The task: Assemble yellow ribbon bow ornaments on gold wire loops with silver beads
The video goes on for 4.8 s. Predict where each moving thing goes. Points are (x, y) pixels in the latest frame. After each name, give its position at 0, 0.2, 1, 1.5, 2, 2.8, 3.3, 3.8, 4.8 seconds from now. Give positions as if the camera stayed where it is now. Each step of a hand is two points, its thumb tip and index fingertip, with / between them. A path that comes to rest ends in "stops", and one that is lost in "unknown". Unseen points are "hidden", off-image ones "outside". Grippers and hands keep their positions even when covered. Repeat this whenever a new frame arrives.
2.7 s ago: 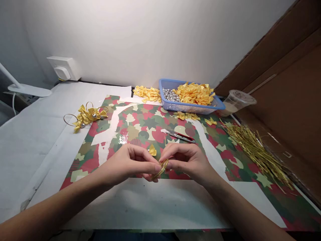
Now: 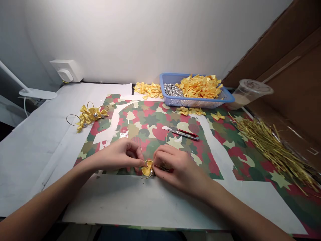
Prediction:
yellow ribbon bow with silver bead: (147, 169) (148, 169) (153, 149) (154, 150) (154, 151) (152, 151) (151, 152) (152, 152) (150, 149)
gold wire loop: (146, 170) (149, 166) (154, 155) (154, 158) (157, 158) (157, 163) (160, 157) (158, 154) (152, 151)
left hand: (147, 165)/(142, 167) (145, 163)/(141, 166) (151, 152)/(147, 156) (157, 153)/(148, 159) (155, 151)/(150, 157) (154, 155)/(154, 150) (153, 152)/(154, 150) (152, 152)/(156, 147) (151, 149)/(150, 147)
right hand: (156, 164)/(159, 173) (158, 165)/(160, 172) (157, 155)/(159, 159) (154, 151)/(156, 152) (154, 152)/(156, 153) (151, 156)/(154, 157) (154, 152)/(159, 155) (152, 150)/(156, 153) (168, 134)/(170, 137)

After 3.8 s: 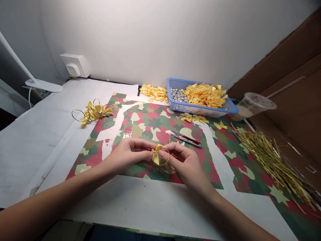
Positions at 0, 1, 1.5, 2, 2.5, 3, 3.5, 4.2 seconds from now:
yellow ribbon bow with silver bead: (157, 154) (155, 151) (153, 149) (152, 149) (148, 143) (149, 146) (151, 149) (155, 158)
gold wire loop: (162, 157) (156, 153) (153, 149) (153, 151) (146, 143) (145, 144) (148, 148) (150, 156)
thin metal pin: hidden (170, 142) (170, 142) (170, 142) (165, 137) (166, 138) (160, 149) (159, 160)
left hand: (156, 154)/(161, 150) (155, 152)/(154, 149) (154, 150)/(150, 146) (152, 150)/(150, 148) (149, 144)/(145, 139) (151, 149)/(140, 145) (153, 151)/(138, 147) (155, 160)/(145, 155)
right hand: (158, 153)/(160, 156) (174, 138)/(176, 141) (185, 132)/(185, 134) (171, 132)/(174, 139) (172, 136)/(173, 141) (169, 134)/(172, 138) (168, 144)/(169, 146) (170, 154)/(170, 157)

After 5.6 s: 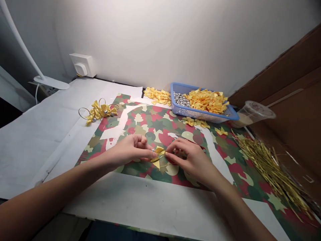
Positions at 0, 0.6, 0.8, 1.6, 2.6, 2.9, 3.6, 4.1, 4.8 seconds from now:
left hand: (159, 156)/(141, 147) (160, 156)/(151, 145) (160, 157)/(152, 147) (157, 157)/(154, 154) (158, 159)/(158, 155) (159, 159)/(157, 156) (158, 159)/(153, 152) stops
right hand: (168, 152)/(168, 156) (168, 156)/(163, 157) (166, 157)/(163, 159) (163, 156)/(160, 159) (163, 157)/(163, 160) (162, 156)/(162, 160) (162, 157)/(160, 159) (163, 154)/(161, 159) (161, 156)/(162, 160)

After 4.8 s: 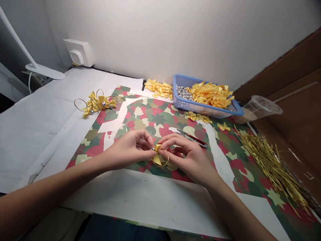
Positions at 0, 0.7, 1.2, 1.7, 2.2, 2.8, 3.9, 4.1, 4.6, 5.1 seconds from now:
yellow ribbon bow with silver bead: (157, 153) (161, 157) (161, 156) (160, 155) (160, 155) (160, 155) (160, 154) (160, 157) (157, 157) (160, 141)
gold wire loop: (160, 158) (170, 159) (173, 163) (172, 163) (168, 157) (164, 163) (165, 170) (173, 163) (177, 144) (165, 151)
left hand: (158, 156)/(152, 148) (165, 148)/(159, 163) (167, 153)/(159, 169) (166, 155)/(161, 170) (158, 147)/(157, 154) (158, 154)/(154, 160) (159, 166)/(158, 170) (161, 154)/(158, 154) (152, 155)/(153, 154) (157, 142)/(154, 142)
right hand: (161, 150)/(162, 154) (165, 151)/(168, 154) (166, 154)/(169, 156) (166, 154)/(168, 155) (164, 148)/(165, 151) (165, 151)/(164, 152) (163, 160)/(165, 164) (166, 155)/(169, 159) (169, 142)/(170, 147) (166, 143)/(165, 146)

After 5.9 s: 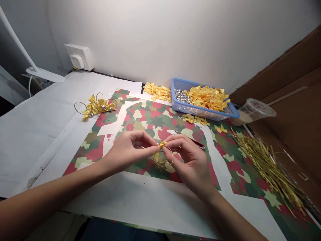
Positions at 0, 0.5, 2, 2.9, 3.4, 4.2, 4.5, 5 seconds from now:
yellow ribbon bow with silver bead: (160, 147) (159, 148) (158, 140) stops
gold wire loop: (164, 157) (161, 157) (149, 137) (151, 139) (151, 140) (153, 142) (155, 147) (156, 149)
left hand: (162, 148)/(156, 150) (162, 147)/(151, 145) (156, 140)/(141, 139) (161, 140)/(141, 137) (161, 140)/(141, 138) (159, 142)/(141, 138) (160, 142)/(140, 140) (158, 142)/(140, 143)
right hand: (164, 148)/(164, 152) (165, 146)/(165, 149) (174, 159)/(173, 162) (169, 144)/(168, 150) (170, 145)/(169, 149) (170, 146)/(169, 151) stops

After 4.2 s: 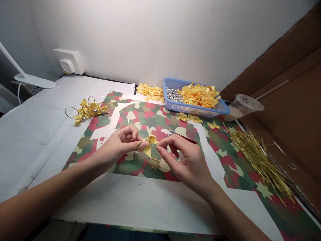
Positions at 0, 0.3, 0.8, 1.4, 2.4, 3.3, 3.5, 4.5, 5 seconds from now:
gold wire loop: (144, 145) (147, 149) (147, 151) (147, 150) (147, 150) (141, 143) (141, 143) (136, 145) (134, 146)

